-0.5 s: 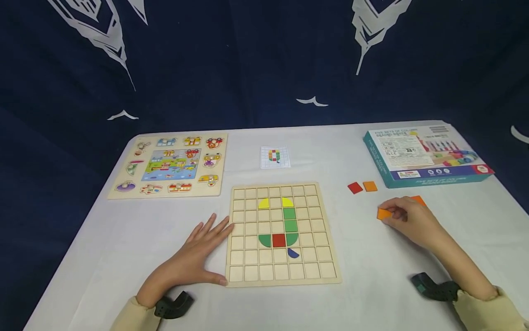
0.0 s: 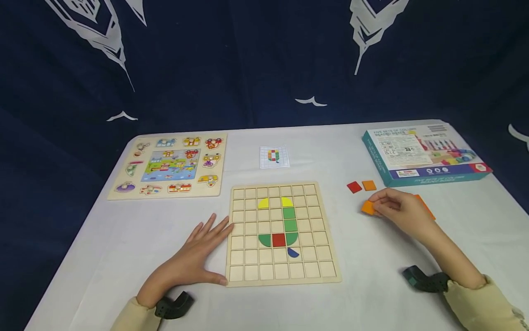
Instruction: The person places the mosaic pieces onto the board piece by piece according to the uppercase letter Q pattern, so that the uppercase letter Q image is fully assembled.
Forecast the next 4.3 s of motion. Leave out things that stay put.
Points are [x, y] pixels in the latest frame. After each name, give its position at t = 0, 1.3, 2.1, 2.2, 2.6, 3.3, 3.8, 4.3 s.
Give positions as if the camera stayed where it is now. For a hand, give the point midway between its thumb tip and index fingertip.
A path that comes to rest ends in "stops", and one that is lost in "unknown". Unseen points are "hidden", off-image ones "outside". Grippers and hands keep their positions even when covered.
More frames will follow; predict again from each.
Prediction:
orange square mosaic tile: [369, 208] [264, 211] stops
orange square mosaic tile: [369, 185] [369, 185] [369, 185] [369, 185] [368, 187] [367, 191] [358, 187] [293, 199]
right hand: [376, 204] [271, 207] [308, 192] [327, 187] [361, 185] [368, 189] [358, 186] [295, 199]

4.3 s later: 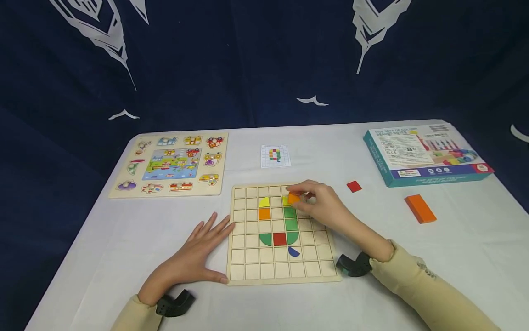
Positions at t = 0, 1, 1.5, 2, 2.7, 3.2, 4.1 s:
orange square mosaic tile: [294, 199] [264, 225] stops
red square mosaic tile: [354, 186] [354, 186] [354, 186] [353, 186] [353, 187] [350, 188] [319, 173]
right hand: [296, 198] [265, 224] [278, 210] [347, 181] [356, 188] [356, 187] [323, 174]

